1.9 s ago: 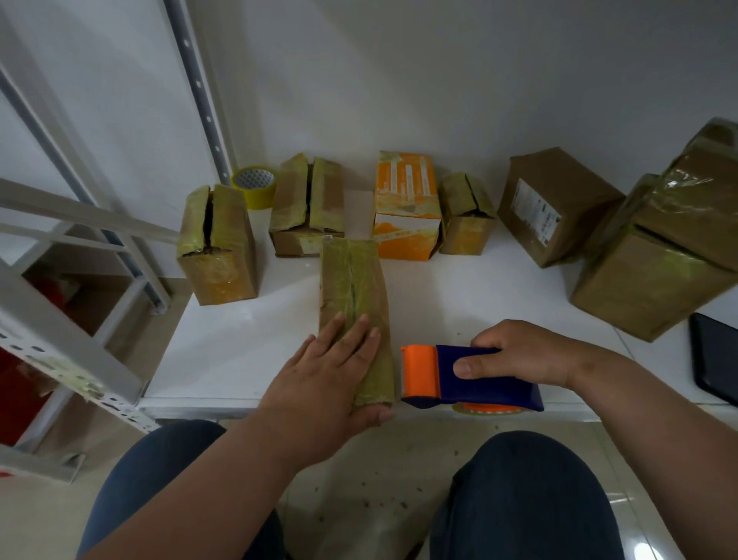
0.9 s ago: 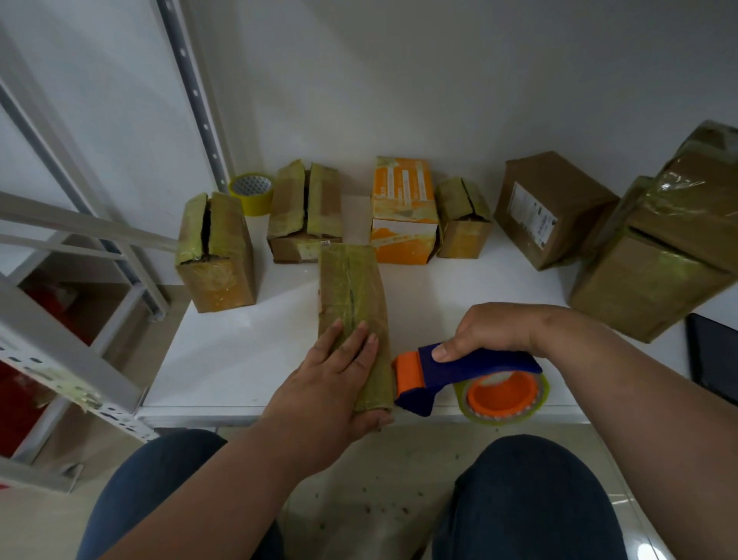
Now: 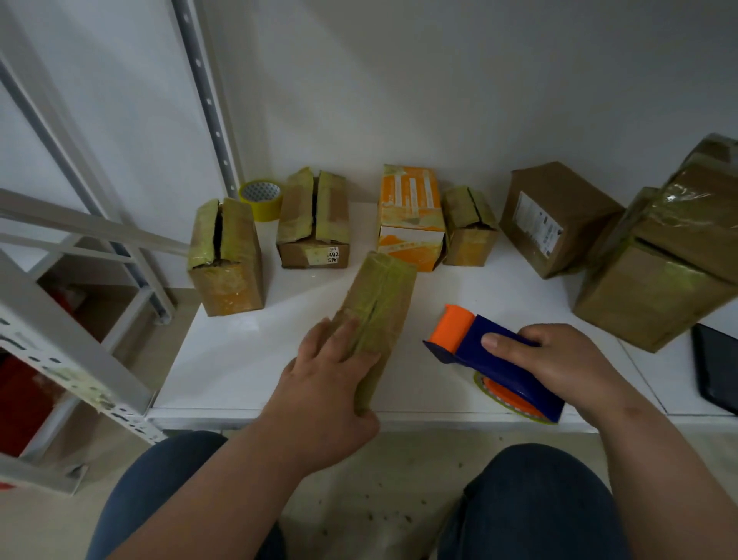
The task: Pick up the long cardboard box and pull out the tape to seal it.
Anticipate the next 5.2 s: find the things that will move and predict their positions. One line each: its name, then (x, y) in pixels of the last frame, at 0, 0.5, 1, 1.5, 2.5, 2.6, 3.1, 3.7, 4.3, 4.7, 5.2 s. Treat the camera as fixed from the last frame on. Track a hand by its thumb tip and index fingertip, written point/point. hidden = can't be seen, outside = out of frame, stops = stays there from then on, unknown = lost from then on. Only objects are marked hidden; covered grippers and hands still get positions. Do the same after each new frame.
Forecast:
long narrow taped cardboard box: (369, 329) (385, 353) (384, 346) (384, 346) (384, 346) (384, 346) (384, 346) (384, 346) (384, 346) (384, 346) (399, 341)
blue and orange tape dispenser: (496, 364) (494, 372) (473, 369) (449, 392) (486, 352) (500, 338) (553, 316) (563, 319) (549, 326) stops
left hand: (376, 409)/(385, 336) (331, 382)/(377, 356) (372, 318)/(382, 318) (368, 346)/(379, 357) (249, 307)/(257, 307) (263, 304)/(266, 307) (265, 317)/(270, 317) (280, 321)/(285, 320) (282, 325)/(285, 326) (287, 325)/(262, 296) (337, 327)/(291, 274)
right hand: (480, 337)/(503, 361) (496, 349)/(503, 374) (466, 347)/(493, 377) (455, 386)/(476, 398) (489, 345)/(493, 351) (494, 323)/(496, 335) (540, 303)/(550, 323) (528, 305)/(550, 317) (513, 312)/(541, 321) (507, 314)/(542, 322) (508, 317)/(541, 324)

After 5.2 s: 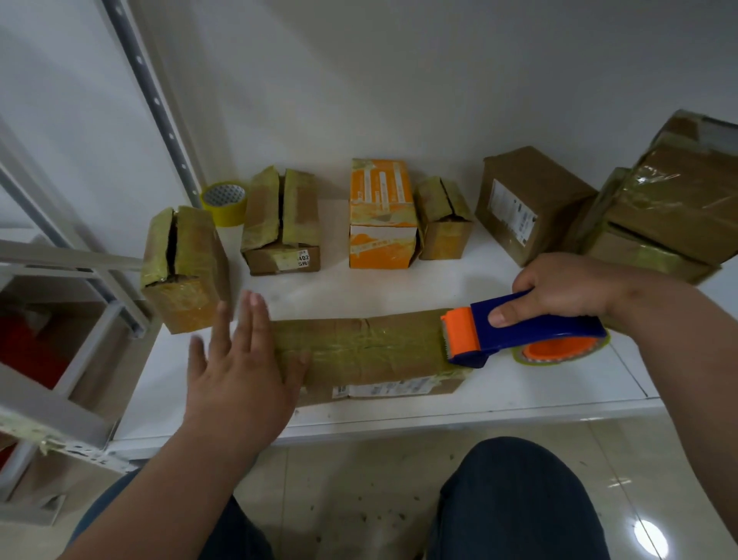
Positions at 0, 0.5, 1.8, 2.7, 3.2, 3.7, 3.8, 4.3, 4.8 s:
long narrow taped cardboard box: (362, 357) (358, 356) (327, 368) (326, 369) (324, 372) (324, 374) (324, 374) (328, 376) (320, 361)
blue and orange tape dispenser: (522, 329) (520, 335) (548, 355) (508, 366) (514, 367) (523, 385) (522, 390) (574, 363) (541, 363)
left hand: (303, 340)/(250, 286) (375, 384)/(356, 315) (408, 397)/(382, 308) (411, 394)/(383, 306) (411, 395)/(381, 306) (420, 403)/(379, 309) (417, 403)/(378, 308) (457, 415)/(456, 328) (465, 393)/(460, 363)
right hand: (481, 316)/(516, 321) (478, 321)/(511, 328) (516, 338)/(537, 344) (461, 352)/(495, 345) (469, 354)/(491, 360) (477, 365)/(507, 361) (483, 367)/(515, 367) (543, 327)/(570, 349) (537, 339)/(556, 370)

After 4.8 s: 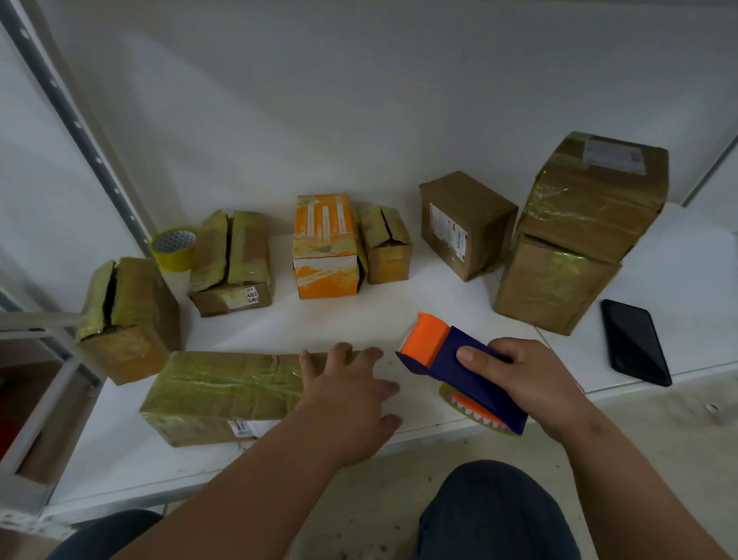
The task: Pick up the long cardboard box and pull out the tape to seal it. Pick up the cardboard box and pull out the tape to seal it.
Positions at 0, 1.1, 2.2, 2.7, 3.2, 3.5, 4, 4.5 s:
long narrow taped cardboard box: (256, 395) (262, 399) (354, 356) (418, 369) (473, 321) (485, 306) (505, 281) (500, 271)
blue and orange tape dispenser: (465, 372) (434, 390) (470, 352) (487, 341) (532, 302) (540, 287) (550, 259) (558, 233)
brown cardboard box with white side label: (466, 224) (466, 224) (466, 224) (466, 224) (466, 224) (466, 224) (466, 224) (471, 203)
left hand: (400, 410)/(398, 381) (272, 348)/(270, 389) (401, 378)/(365, 309) (420, 447)/(411, 333) (481, 362)/(465, 293) (500, 341)/(476, 283) (524, 301)/(500, 276) (488, 234)/(493, 174)
right hand: (456, 349)/(481, 376) (434, 373)/(461, 407) (481, 335)/(487, 372) (498, 327)/(504, 365) (544, 288)/(542, 324) (548, 272)/(545, 307) (561, 245)/(558, 274) (566, 224)/(565, 251)

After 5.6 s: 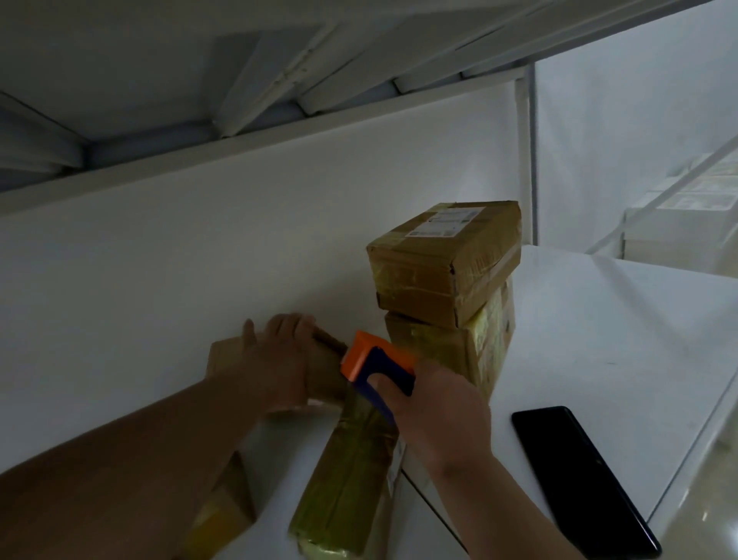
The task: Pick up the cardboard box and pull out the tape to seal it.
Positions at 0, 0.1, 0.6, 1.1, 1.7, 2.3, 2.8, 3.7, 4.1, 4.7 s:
blue and orange tape dispenser: (381, 372) (384, 368) outside outside hidden hidden hidden hidden hidden hidden
brown cardboard box with white side label: (283, 369) (276, 346) outside outside hidden hidden hidden hidden hidden hidden
left hand: (309, 389)/(309, 308) (300, 371)/(284, 286) outside unknown
right hand: (372, 367)/(405, 381) (379, 367)/(413, 385) outside unknown

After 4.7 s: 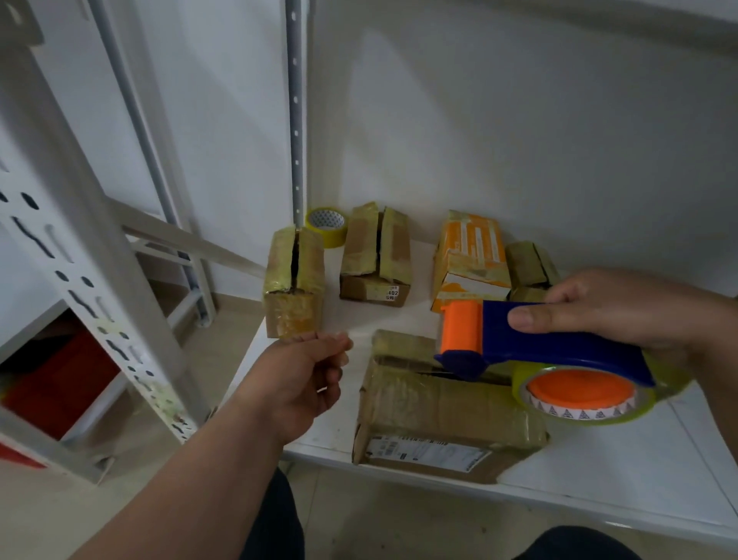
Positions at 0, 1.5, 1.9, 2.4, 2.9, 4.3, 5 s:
blue and orange tape dispenser: (544, 352) (513, 382) (511, 382) (516, 380) (527, 360) (628, 382) (625, 392)
brown cardboard box with white side label: (444, 410) (439, 414) (440, 419) (446, 421) (451, 417) (468, 408) (459, 403)
left hand: (347, 343)/(353, 346) (369, 369)/(353, 356) (382, 346)/(358, 299) (431, 448)/(421, 321) (428, 445)/(417, 316) (435, 450)/(443, 325) (539, 460)/(515, 339)
right hand: (514, 317)/(536, 351) (462, 354)/(494, 358) (458, 359)/(484, 351) (463, 351)/(496, 352) (487, 336)/(521, 348) (578, 363)/(614, 371) (583, 373)/(609, 381)

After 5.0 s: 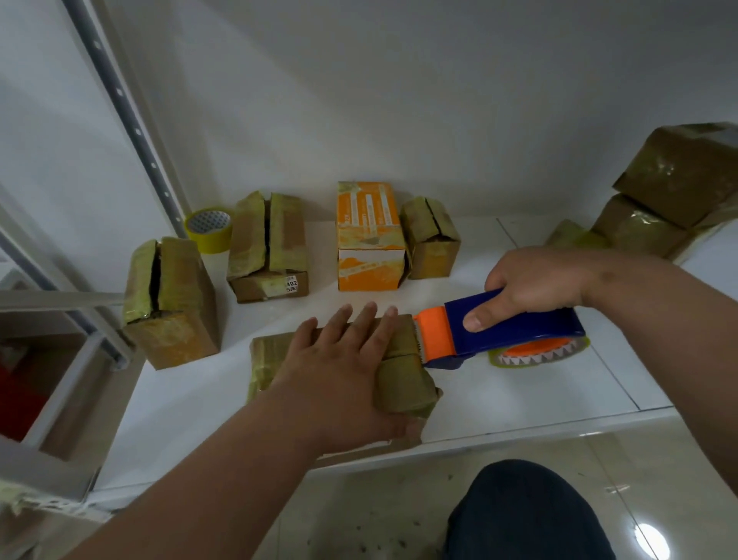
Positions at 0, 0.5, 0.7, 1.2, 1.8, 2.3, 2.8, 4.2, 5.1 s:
blue and orange tape dispenser: (499, 328) (462, 362) (469, 368) (499, 383) (457, 395) (460, 420) (512, 414) (437, 451) (505, 361)
brown cardboard box with white side label: (344, 387) (292, 392) (290, 394) (287, 398) (288, 400) (285, 406) (321, 382) (302, 396) (302, 396)
left hand: (427, 421)/(395, 303) (371, 435)/(382, 315) (374, 445)/(369, 314) (372, 442)/(369, 313) (375, 442)/(370, 314) (382, 454)/(372, 317) (327, 430)/(399, 349) (346, 376)/(354, 396) (226, 353)/(226, 365)
right hand: (458, 321)/(488, 320) (433, 347)/(454, 355) (444, 350)/(460, 360) (465, 368)/(490, 378) (412, 371)/(444, 383) (415, 397)/(434, 398) (476, 381)/(516, 404) (449, 467)/(462, 442) (463, 351)/(506, 354)

